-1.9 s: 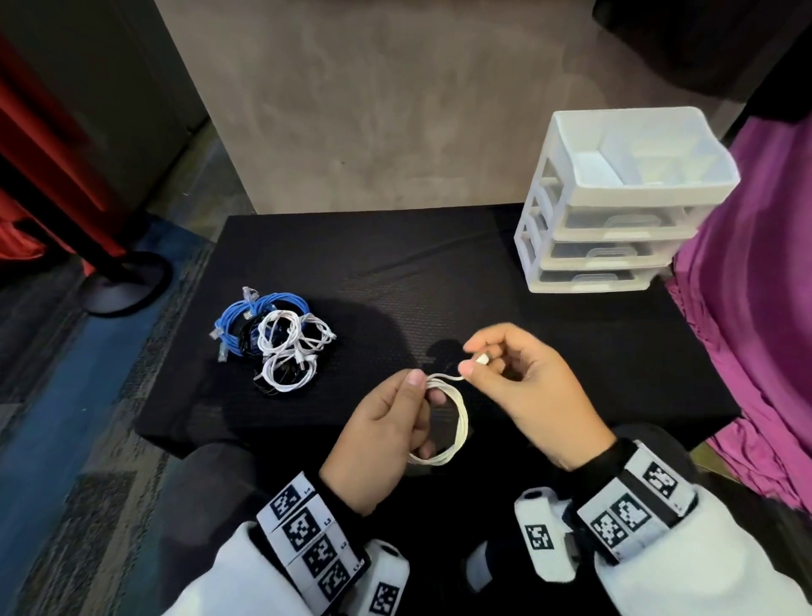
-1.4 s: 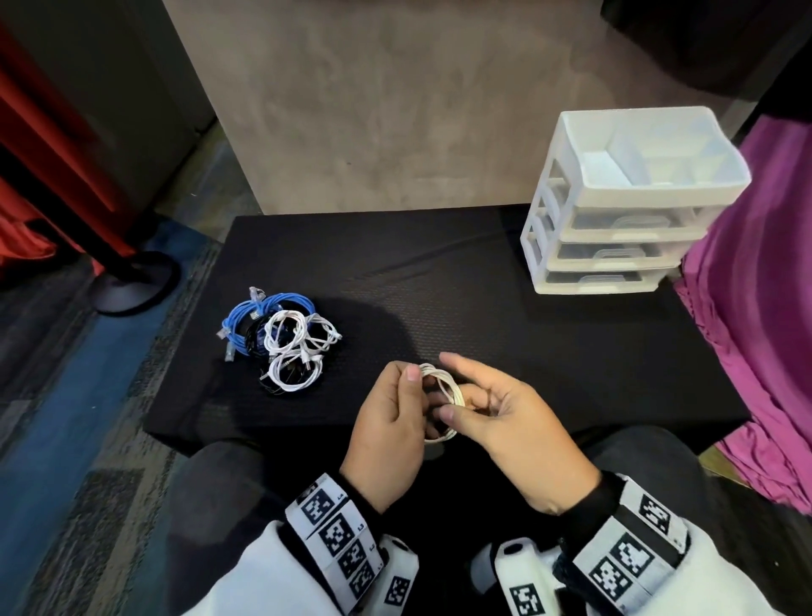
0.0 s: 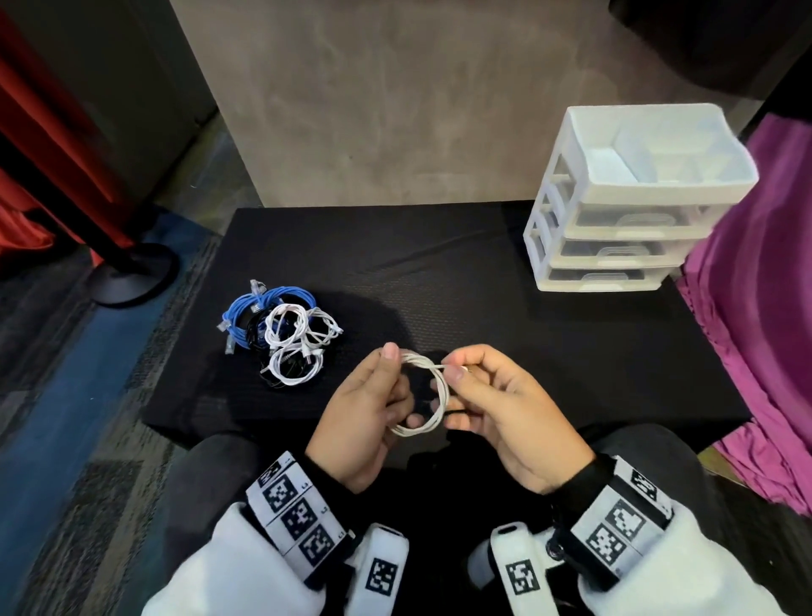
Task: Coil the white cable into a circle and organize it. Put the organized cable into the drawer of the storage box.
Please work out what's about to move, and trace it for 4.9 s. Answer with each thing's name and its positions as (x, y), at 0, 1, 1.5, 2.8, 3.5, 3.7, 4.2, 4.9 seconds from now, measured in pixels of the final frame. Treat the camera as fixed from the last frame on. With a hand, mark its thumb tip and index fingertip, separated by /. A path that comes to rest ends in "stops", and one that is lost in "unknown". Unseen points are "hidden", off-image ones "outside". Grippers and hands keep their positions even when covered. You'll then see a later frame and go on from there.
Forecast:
cream-white coiled cable: (417, 395) (417, 389) (299, 344) hidden (304, 346) (304, 346) (304, 346) hidden
clear plastic drawer: (603, 276) (603, 276) (603, 276) (632, 269) (624, 314) stops
left hand: (395, 347)/(406, 373) (392, 366)/(401, 367) (279, 321)/(282, 328) (619, 235)/(622, 220) (475, 292)/(487, 288) (297, 373)/(301, 377) unknown
right hand: (447, 371)/(446, 367) (432, 366)/(425, 364) (451, 379)/(443, 384) (617, 271)/(616, 274) (635, 350)/(629, 348) (574, 344)/(568, 340) unknown

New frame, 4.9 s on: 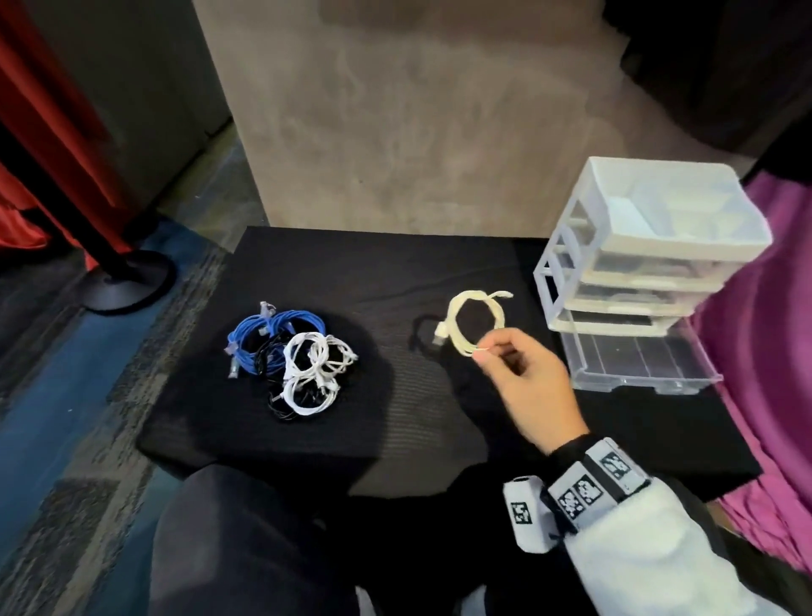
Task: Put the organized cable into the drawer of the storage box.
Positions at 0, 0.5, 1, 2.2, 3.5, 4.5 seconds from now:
white coiled cable: (306, 354) (306, 354) (306, 354) hidden (633, 331) (633, 331)

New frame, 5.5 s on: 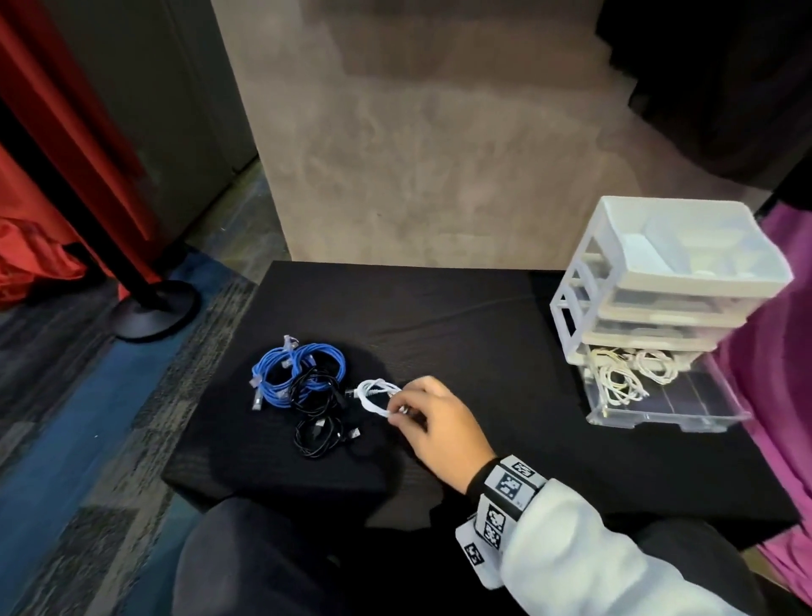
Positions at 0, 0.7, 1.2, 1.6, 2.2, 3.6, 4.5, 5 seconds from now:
clear plastic drawer: (662, 394) (662, 394) (662, 394) (654, 392) (618, 353) stops
clear plastic drawer: (656, 334) (656, 334) (656, 334) (656, 334) (655, 337) (663, 376) stops

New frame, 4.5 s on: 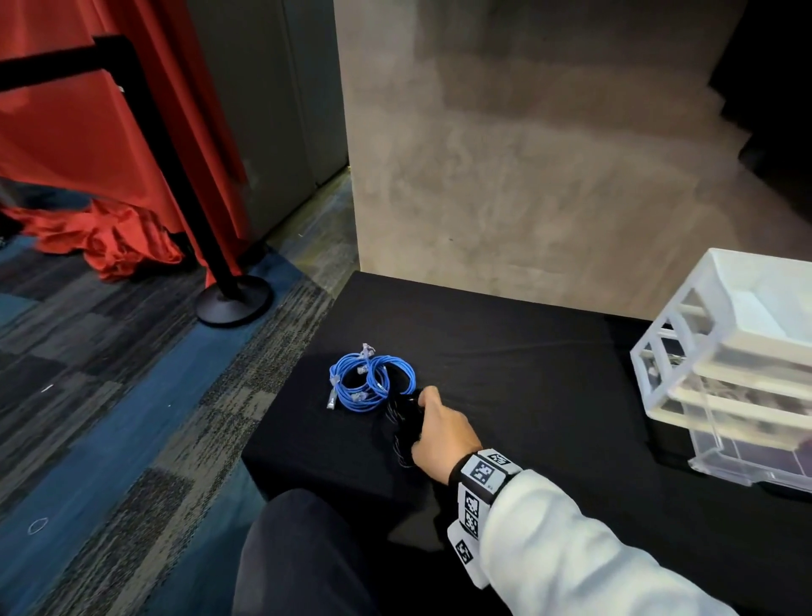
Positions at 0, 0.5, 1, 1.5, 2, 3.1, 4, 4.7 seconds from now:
black coiled cable: (402, 448) (402, 448) (402, 448) (402, 448) (402, 448) hidden (768, 444) hidden
clear plastic drawer: (754, 445) (754, 445) (754, 445) (754, 445) (754, 445) (754, 445) (754, 445) (750, 413)

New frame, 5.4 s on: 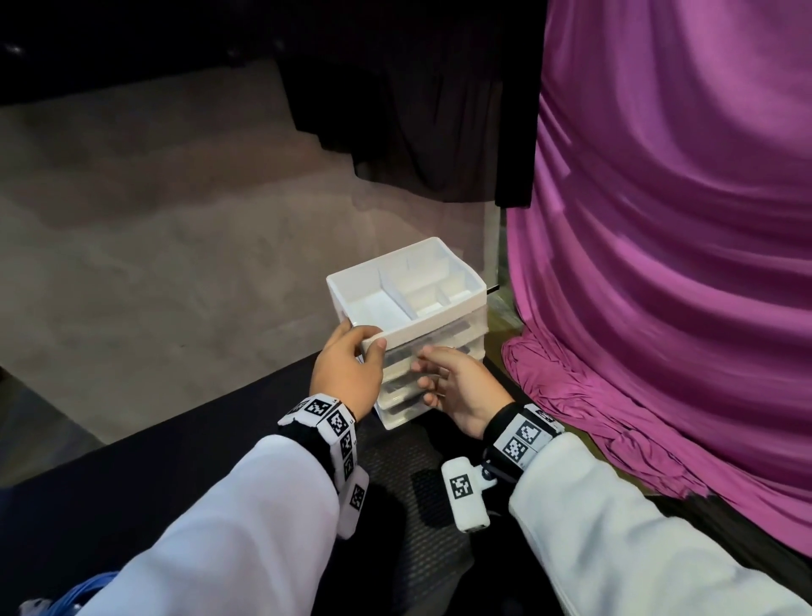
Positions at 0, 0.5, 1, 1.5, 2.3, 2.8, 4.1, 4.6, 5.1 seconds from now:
blue coiled network cable: (86, 614) (86, 614) (86, 614) hidden hidden hidden (423, 375) stops
clear plastic drawer: (434, 347) (454, 374) stops
left hand: (381, 340)/(385, 338) (355, 361)/(348, 328) unknown
right hand: (423, 350)/(420, 354) (467, 416)/(467, 414) unknown

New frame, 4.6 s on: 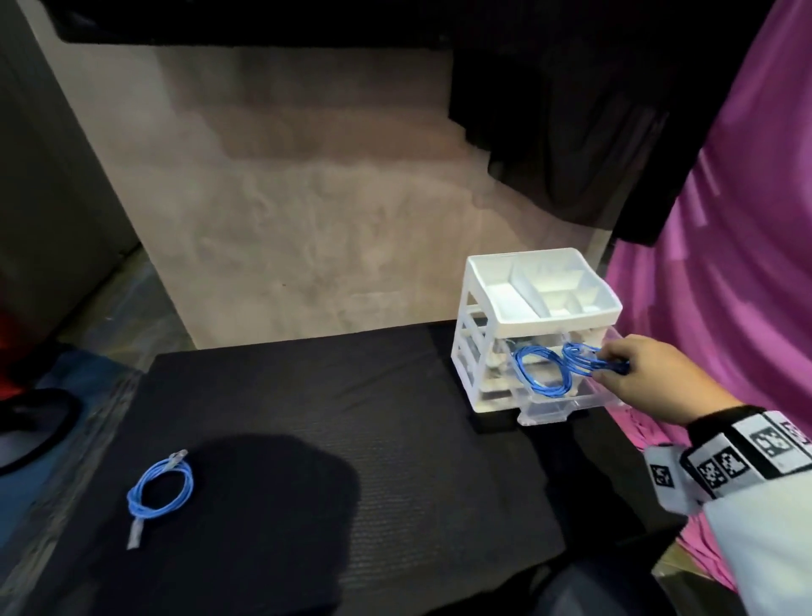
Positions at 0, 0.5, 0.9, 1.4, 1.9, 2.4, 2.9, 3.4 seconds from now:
small blue coiled network cable: (161, 489) (161, 489) (161, 489) hidden hidden hidden (537, 363) (537, 363)

